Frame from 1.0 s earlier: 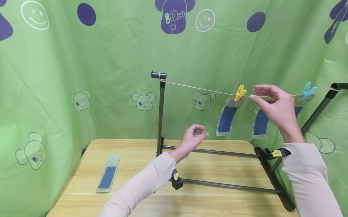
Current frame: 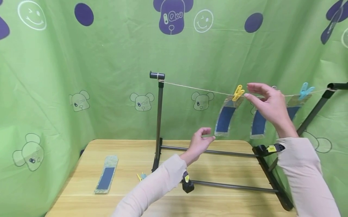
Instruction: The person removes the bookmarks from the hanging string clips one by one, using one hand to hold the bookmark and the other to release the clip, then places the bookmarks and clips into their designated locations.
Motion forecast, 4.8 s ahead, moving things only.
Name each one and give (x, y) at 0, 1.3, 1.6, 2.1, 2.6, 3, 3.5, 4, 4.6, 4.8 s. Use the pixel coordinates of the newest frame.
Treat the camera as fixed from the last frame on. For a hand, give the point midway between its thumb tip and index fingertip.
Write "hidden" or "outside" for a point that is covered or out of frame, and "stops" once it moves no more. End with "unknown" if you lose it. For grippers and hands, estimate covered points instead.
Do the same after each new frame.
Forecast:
yellow plastic clothespin: (238, 93) (238, 93) (238, 93) (238, 93) (239, 93) (240, 91) (242, 87) (243, 85) (242, 86) (241, 88)
left hand: (222, 133) (227, 137) (228, 137) (228, 139) (228, 138) (227, 138) (226, 138) (224, 137) (222, 136) (221, 136)
right hand: (253, 90) (249, 90) (249, 89) (248, 89) (249, 89) (251, 87) (253, 85) (254, 83) (254, 84) (253, 86)

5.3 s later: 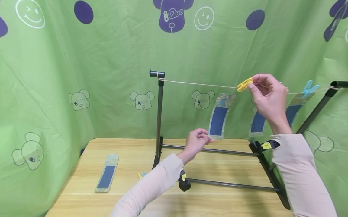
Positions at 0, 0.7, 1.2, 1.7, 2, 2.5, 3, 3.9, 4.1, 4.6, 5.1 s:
yellow plastic clothespin: (245, 84) (242, 87) (240, 90) (239, 93) (240, 94) (237, 97) (234, 101) (227, 109) (225, 111) (219, 116) (215, 120)
blue bookmark with patterned border: (219, 118) (216, 118) (214, 118) (210, 120) (209, 121) (205, 121) (200, 122) (194, 123) (192, 125) (188, 126) (184, 129)
left hand: (218, 136) (216, 136) (214, 137) (210, 138) (208, 139) (204, 141) (199, 142) (194, 144) (192, 144) (188, 146) (183, 149)
right hand: (257, 83) (254, 86) (253, 88) (251, 89) (251, 89) (248, 92) (246, 96) (238, 105) (236, 107) (230, 111) (225, 116)

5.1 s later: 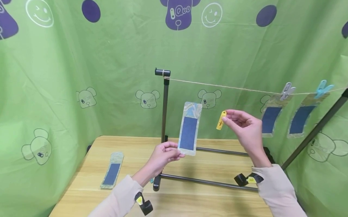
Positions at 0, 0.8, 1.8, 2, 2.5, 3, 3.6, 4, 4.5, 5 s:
yellow plastic clothespin: (221, 121) (214, 131) (204, 139) (202, 140) (197, 144) (192, 148) (186, 153) (182, 156) (177, 159) (170, 162)
blue bookmark with patterned border: (189, 129) (182, 132) (169, 139) (167, 141) (159, 144) (148, 148) (138, 155) (133, 157) (127, 159) (121, 160)
left hand: (188, 149) (182, 152) (168, 160) (166, 161) (159, 165) (148, 168) (139, 174) (135, 177) (128, 178) (123, 179)
right hand: (233, 116) (225, 126) (215, 134) (213, 135) (208, 140) (202, 143) (196, 148) (193, 150) (187, 154) (180, 157)

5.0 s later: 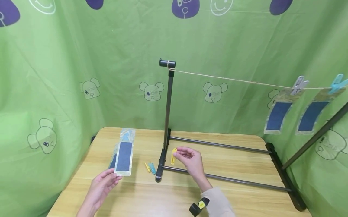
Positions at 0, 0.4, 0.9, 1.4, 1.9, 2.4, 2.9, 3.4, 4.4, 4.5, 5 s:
yellow plastic clothespin: (173, 156) (167, 158) (162, 160) (159, 163) (157, 165) (156, 165) (155, 166) (155, 168) (153, 172) stops
blue bookmark with patterned border: (125, 153) (121, 155) (119, 157) (117, 159) (115, 160) (114, 160) (114, 161) (114, 162) (114, 164) stops
left hand: (126, 171) (122, 173) (118, 173) (117, 173) (115, 173) (113, 174) (112, 174) stops
right hand: (184, 151) (177, 152) (172, 154) (168, 157) (167, 158) (165, 159) (164, 160) (164, 161) (163, 165) stops

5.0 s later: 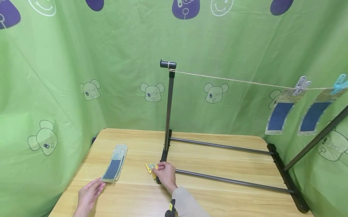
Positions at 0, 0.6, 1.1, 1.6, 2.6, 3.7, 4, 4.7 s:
left hand: (111, 177) (111, 178) (109, 177) (109, 177) (108, 171) (121, 163) (124, 161) (132, 157)
right hand: (164, 166) (164, 167) (164, 167) (164, 167) (168, 162) (175, 160) (178, 159) (185, 158)

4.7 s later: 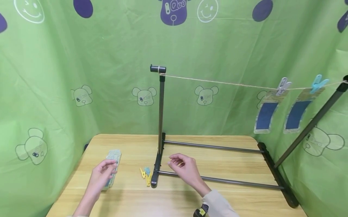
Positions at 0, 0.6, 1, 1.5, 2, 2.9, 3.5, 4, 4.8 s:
left hand: (126, 161) (132, 159) (136, 158) (140, 156) (145, 154) (161, 149) (172, 148) (180, 146) (195, 141)
right hand: (177, 159) (183, 157) (187, 155) (191, 152) (198, 148) (216, 140) (228, 134) (238, 131) (255, 125)

